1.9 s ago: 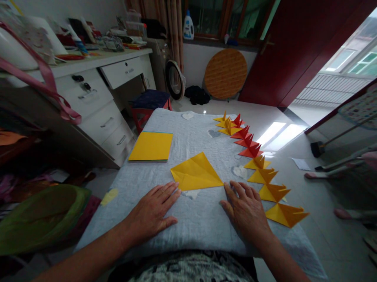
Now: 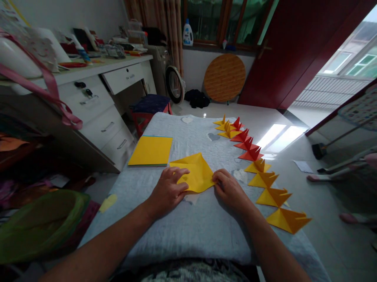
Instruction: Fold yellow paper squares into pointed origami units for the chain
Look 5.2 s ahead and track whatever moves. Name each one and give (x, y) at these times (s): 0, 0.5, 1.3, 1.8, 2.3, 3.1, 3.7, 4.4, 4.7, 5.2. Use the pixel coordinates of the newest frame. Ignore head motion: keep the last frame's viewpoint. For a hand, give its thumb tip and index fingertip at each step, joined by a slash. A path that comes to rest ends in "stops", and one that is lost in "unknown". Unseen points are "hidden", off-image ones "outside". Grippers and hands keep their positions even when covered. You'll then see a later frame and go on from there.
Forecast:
left hand: (185, 189)/(186, 191) (187, 194)/(190, 195) (181, 192)/(183, 194) (186, 184)/(182, 188) (185, 182)/(179, 186) (181, 178)/(179, 182) (181, 177)/(179, 182) (180, 177)/(178, 173) (183, 178)/(187, 177) (197, 205)/(201, 184)

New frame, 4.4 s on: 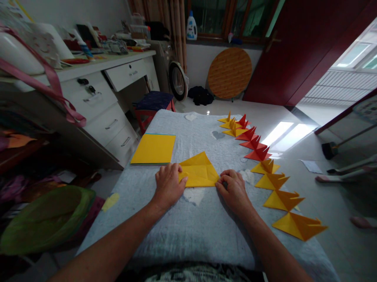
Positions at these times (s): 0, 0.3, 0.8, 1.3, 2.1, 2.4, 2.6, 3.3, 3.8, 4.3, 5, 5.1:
left hand: (183, 177)/(181, 173) (186, 178)/(190, 176) (201, 206)/(204, 184) (203, 208)/(204, 185) (204, 220)/(207, 189) (203, 219)/(207, 189) (203, 219)/(206, 189) (204, 220)/(206, 188) (204, 220)/(206, 189) (203, 219)/(206, 188) (180, 216)/(181, 190) (180, 215)/(181, 191)
right hand: (219, 183)/(219, 187) (218, 183)/(219, 187) (219, 182)/(219, 187) (221, 183)/(221, 186) (230, 185)/(227, 183) (224, 186)/(222, 185) (224, 184)/(221, 186) (216, 184)/(223, 185) (231, 183)/(230, 180) (205, 196)/(195, 186) (184, 210)/(186, 187) (188, 210)/(190, 188)

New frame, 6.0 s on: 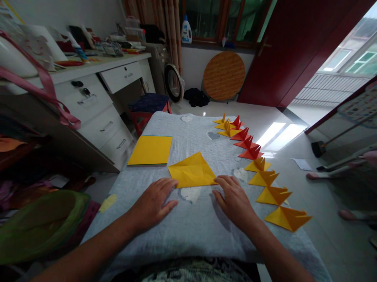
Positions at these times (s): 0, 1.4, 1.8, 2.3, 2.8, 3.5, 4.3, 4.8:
left hand: (174, 200)/(178, 184) (189, 195)/(187, 196) (188, 197)/(187, 198) (186, 193)/(181, 198) (184, 185)/(177, 191) (179, 180)/(177, 185) (179, 179)/(177, 183) (178, 178)/(177, 179)
right hand: (216, 189)/(212, 182) (212, 182)/(205, 171) (214, 186)/(208, 187) (212, 188)/(208, 189) (211, 186)/(209, 189) stops

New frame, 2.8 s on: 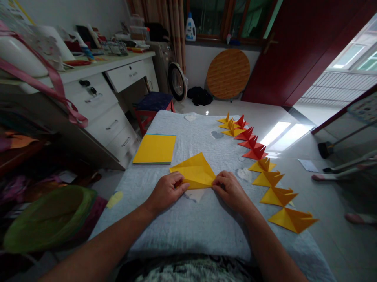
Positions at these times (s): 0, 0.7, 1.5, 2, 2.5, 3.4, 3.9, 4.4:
left hand: (188, 183)/(181, 190) (183, 178)/(181, 184) (182, 178)/(181, 182) (182, 177)/(181, 177) (186, 184)/(189, 188) (198, 210)/(200, 186) (198, 212)/(201, 189) (198, 214)/(202, 188)

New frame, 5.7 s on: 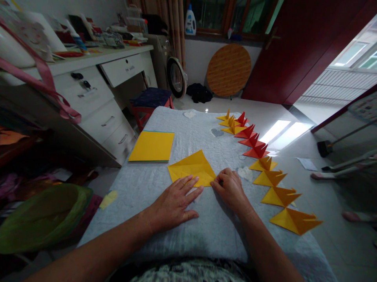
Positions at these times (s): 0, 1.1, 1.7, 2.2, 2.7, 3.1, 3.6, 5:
left hand: (197, 217)/(203, 190) (197, 216)/(202, 189) (196, 216)/(201, 189) (197, 215)/(201, 189) (181, 213)/(185, 190) (173, 213)/(177, 191) (173, 213)/(177, 192) (182, 191)/(192, 194)
right hand: (214, 182)/(215, 186) (210, 207)/(201, 193) (207, 212)/(205, 190) (211, 209)/(207, 186) (197, 204)/(195, 189) (184, 211)/(186, 187) (221, 204)/(221, 190) (213, 181)/(214, 181)

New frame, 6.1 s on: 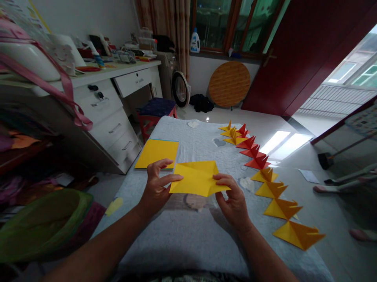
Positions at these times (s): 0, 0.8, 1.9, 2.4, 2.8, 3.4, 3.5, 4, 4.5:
creased yellow paper square: (196, 178) (196, 184) (197, 185) (198, 185) (201, 183) (202, 177) (202, 173) (204, 176) (201, 186)
left hand: (181, 181)/(181, 180) (187, 183)/(175, 160) (174, 189)/(186, 171) (174, 189)/(184, 169) (190, 205)/(191, 176) (192, 199)/(200, 178) (186, 195)/(199, 177) (190, 193)/(197, 177) (183, 194)/(194, 192)
right hand: (218, 191)/(217, 186) (216, 185)/(217, 177) (218, 201)/(209, 177) (217, 188)/(216, 174) (218, 184)/(223, 173) (222, 184)/(221, 172) (222, 183)/(221, 172) (224, 183)/(222, 172) (221, 193)/(210, 174)

